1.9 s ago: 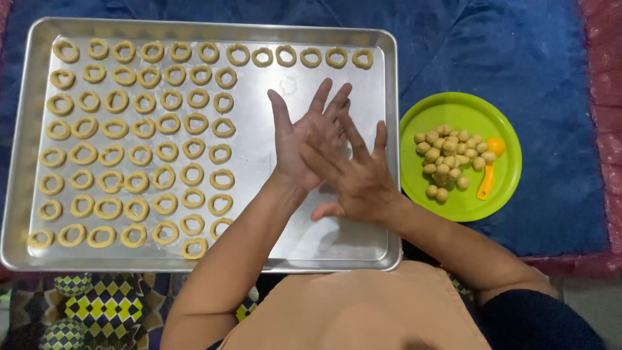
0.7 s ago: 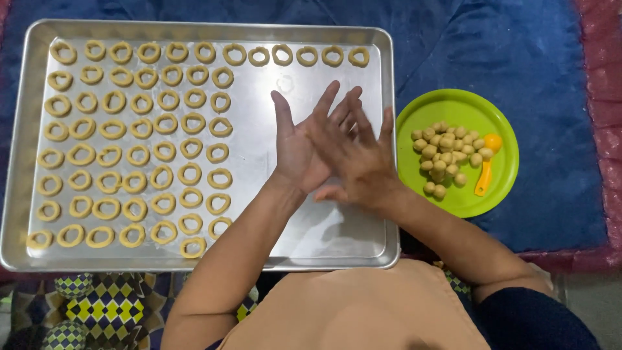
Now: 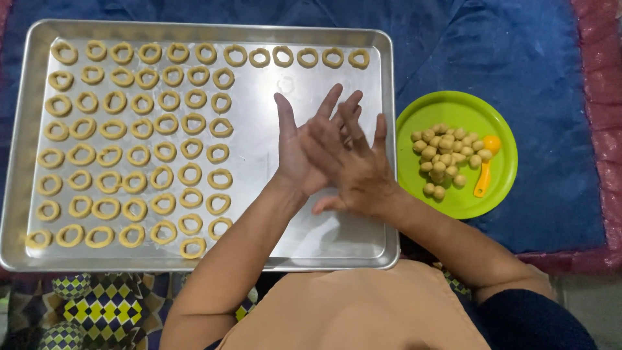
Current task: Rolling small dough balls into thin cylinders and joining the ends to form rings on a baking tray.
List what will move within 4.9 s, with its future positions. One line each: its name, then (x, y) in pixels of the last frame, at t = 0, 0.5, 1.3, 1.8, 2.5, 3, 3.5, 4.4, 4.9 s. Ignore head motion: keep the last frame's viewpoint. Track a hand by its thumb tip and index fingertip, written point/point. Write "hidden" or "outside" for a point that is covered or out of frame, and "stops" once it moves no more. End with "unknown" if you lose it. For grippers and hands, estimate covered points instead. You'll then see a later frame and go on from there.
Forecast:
piece of yellow dough: (320, 143) (315, 139) hidden hidden (332, 146) (331, 121) (271, 103) (235, 83) (232, 78)
left hand: (267, 103)/(337, 85) (273, 98)/(345, 84) (266, 103)/(334, 82) (268, 101)/(339, 82) (290, 103)/(359, 95) (331, 93)/(348, 101) (277, 68)/(299, 61) (242, 70)/(235, 67) (236, 66)/(239, 62)
right hand: (314, 216)/(303, 136) (316, 203)/(310, 120) (312, 240)/(294, 158) (310, 214)/(304, 131) (321, 151)/(317, 125) (348, 112)/(337, 92) (289, 116)/(289, 100) (261, 71)/(271, 67) (256, 66)/(260, 64)

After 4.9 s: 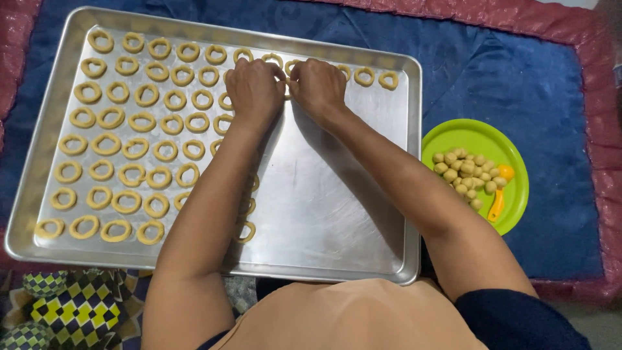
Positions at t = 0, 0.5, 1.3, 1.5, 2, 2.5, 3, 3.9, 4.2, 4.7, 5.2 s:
piece of yellow dough: (287, 91) (291, 91) (300, 89) stops
piece of yellow dough: hidden hidden hidden hidden hidden (333, 155) (333, 160) hidden hidden hidden (330, 168)
left hand: (275, 81)/(278, 77) (279, 80)/(282, 73) (274, 62)/(277, 60) (322, 68)/(324, 51) (324, 97)/(371, 86) (291, 105)/(344, 85) (291, 106)/(349, 85) (298, 111)/(361, 96) (297, 111)/(366, 101) (303, 114)/(375, 108) (300, 112)/(364, 102)
right hand: (293, 82)/(297, 82) (296, 82)/(295, 81) (440, 168)/(444, 164) (436, 163)/(434, 160) (350, 214)/(354, 154) (332, 247)/(322, 167) (332, 245)/(329, 169) (329, 242)/(326, 169) (339, 245)/(327, 173) (342, 220)/(343, 146) (337, 254)/(323, 179)

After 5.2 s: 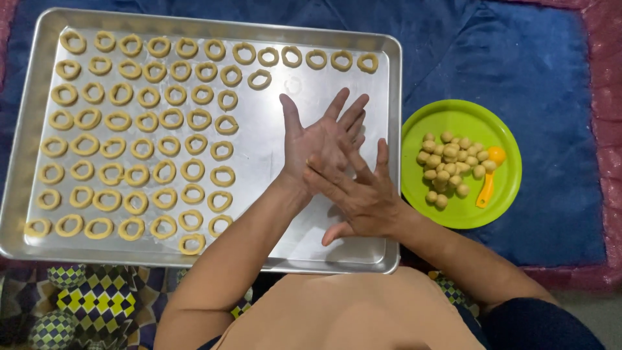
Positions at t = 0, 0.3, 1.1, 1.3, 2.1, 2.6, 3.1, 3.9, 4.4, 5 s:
piece of yellow dough: (312, 159) (316, 157) (329, 150) (331, 150) (338, 150) (337, 103) (289, 88) (288, 82) (287, 68) (286, 66)
left hand: (277, 101)/(346, 86) (279, 100)/(349, 89) (287, 100)/(361, 93) (286, 101)/(358, 91) (285, 99)/(360, 85) (336, 77)/(342, 81) (281, 64)/(279, 60) (284, 67)/(282, 71) (281, 58)/(281, 57) (282, 57)/(284, 51)
right hand: (323, 249)/(305, 172) (320, 233)/(309, 157) (330, 212)/(326, 128) (317, 235)/(311, 156) (329, 163)/(333, 124) (358, 79)/(339, 69) (309, 92)/(307, 87) (302, 70)/(304, 68) (296, 60)/(293, 55) (301, 50)/(302, 40)

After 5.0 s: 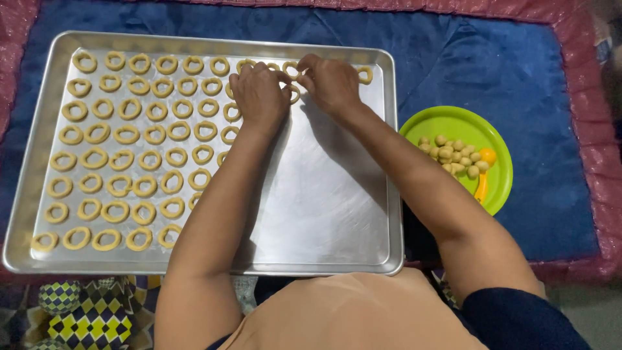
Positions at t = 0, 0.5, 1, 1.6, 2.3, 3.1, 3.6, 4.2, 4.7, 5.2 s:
piece of yellow dough: hidden hidden (397, 134) (340, 145) (342, 149) (344, 153) (321, 165) hidden hidden (329, 159)
left hand: (284, 85)/(286, 79) (288, 76)/(278, 62) (336, 108)/(360, 106) (278, 114)/(337, 91) (277, 113)/(330, 100) (282, 119)/(348, 105) (279, 119)/(340, 100) (282, 122)/(348, 104) (285, 123)/(345, 110) (288, 120)/(352, 108)
right hand: (301, 78)/(302, 70) (418, 151)/(418, 139) (386, 138)/(396, 126) (328, 193)/(341, 122) (325, 238)/(321, 163) (360, 183)/(352, 118) (323, 247)/(316, 172) (324, 229)/(321, 152) (326, 248)/(312, 179) (331, 223)/(326, 146)

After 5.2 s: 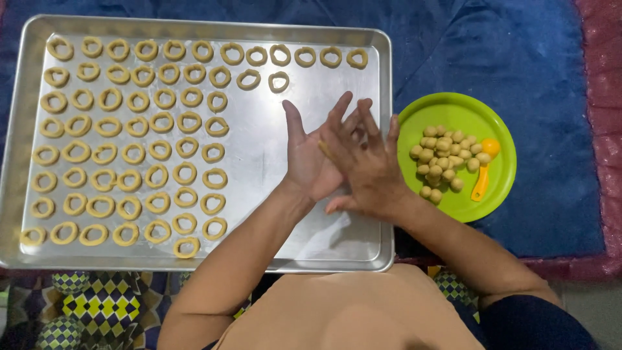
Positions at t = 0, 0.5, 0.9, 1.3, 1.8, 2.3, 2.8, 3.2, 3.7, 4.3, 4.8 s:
piece of yellow dough: (325, 149) (321, 143) (321, 144) (321, 145) (321, 145) (354, 148) (320, 94) (302, 78) (301, 77) (297, 68) (299, 67)
left hand: (279, 106)/(351, 92) (281, 107)/(349, 95) (277, 106)/(345, 95) (276, 106)/(350, 95) (282, 103)/(351, 93) (322, 101)/(364, 96) (322, 71)/(328, 71) (291, 64)/(287, 64) (290, 57)/(285, 60) (292, 53)/(291, 56) (292, 54)/(289, 52)
right hand: (325, 218)/(321, 134) (323, 211)/(319, 133) (321, 223)/(317, 143) (321, 224)/(315, 140) (323, 207)/(321, 127) (349, 125)/(350, 117) (315, 116)/(321, 95) (320, 92)/(317, 80) (320, 63)/(338, 64) (310, 59)/(308, 59) (318, 52)/(315, 48)

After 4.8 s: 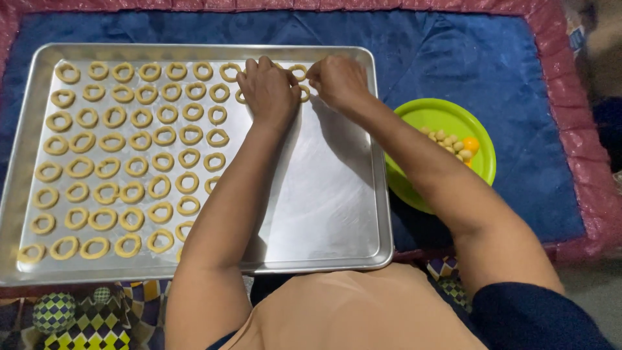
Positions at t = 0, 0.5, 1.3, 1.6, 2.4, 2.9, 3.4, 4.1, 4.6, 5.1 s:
piece of yellow dough: hidden hidden hidden hidden (322, 149) (314, 145) (314, 155) (312, 156) (321, 158) (330, 160)
left hand: (291, 83)/(288, 81) (286, 66)/(282, 59) (305, 105)/(348, 93) (261, 112)/(316, 86) (263, 118)/(321, 95) (260, 115)/(324, 93) (264, 121)/(329, 99) (269, 117)/(333, 102) (272, 122)/(333, 105) (273, 121)/(344, 107)
right hand: (315, 81)/(312, 77) (412, 172)/(408, 157) (334, 171)/(328, 152) (311, 231)/(308, 149) (316, 208)/(318, 138) (313, 210)/(313, 140) (318, 217)/(313, 147) (320, 220)/(311, 149) (322, 248)/(303, 176) (327, 192)/(324, 120)

